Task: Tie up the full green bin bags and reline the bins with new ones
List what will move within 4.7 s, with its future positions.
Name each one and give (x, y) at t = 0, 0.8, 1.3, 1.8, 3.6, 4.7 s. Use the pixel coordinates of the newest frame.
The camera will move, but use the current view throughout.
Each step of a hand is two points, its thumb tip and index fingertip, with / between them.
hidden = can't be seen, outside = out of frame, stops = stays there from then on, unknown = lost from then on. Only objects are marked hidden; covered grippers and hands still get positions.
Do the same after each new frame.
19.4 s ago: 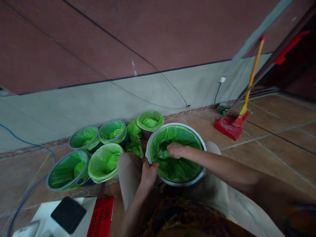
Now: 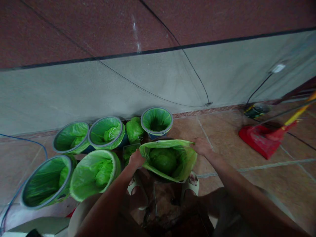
full green bin bag: (167, 160) (170, 162) (174, 158) (172, 163) (167, 160) (168, 163)
right hand: (190, 144)/(190, 146) (190, 157)/(189, 153) (179, 139)/(180, 143) (182, 141)/(181, 143) (179, 144)/(179, 141) (174, 143)/(178, 145)

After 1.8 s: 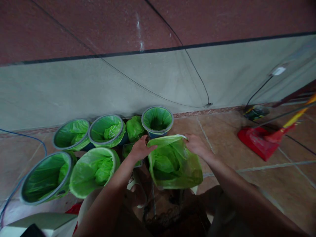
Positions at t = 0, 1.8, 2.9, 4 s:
left hand: (156, 146)/(148, 137) (144, 153)/(142, 149) (154, 152)/(146, 148) (145, 145)/(145, 139)
right hand: (183, 140)/(182, 143) (180, 143)/(179, 140) (175, 142)/(178, 145) (179, 143)/(179, 139)

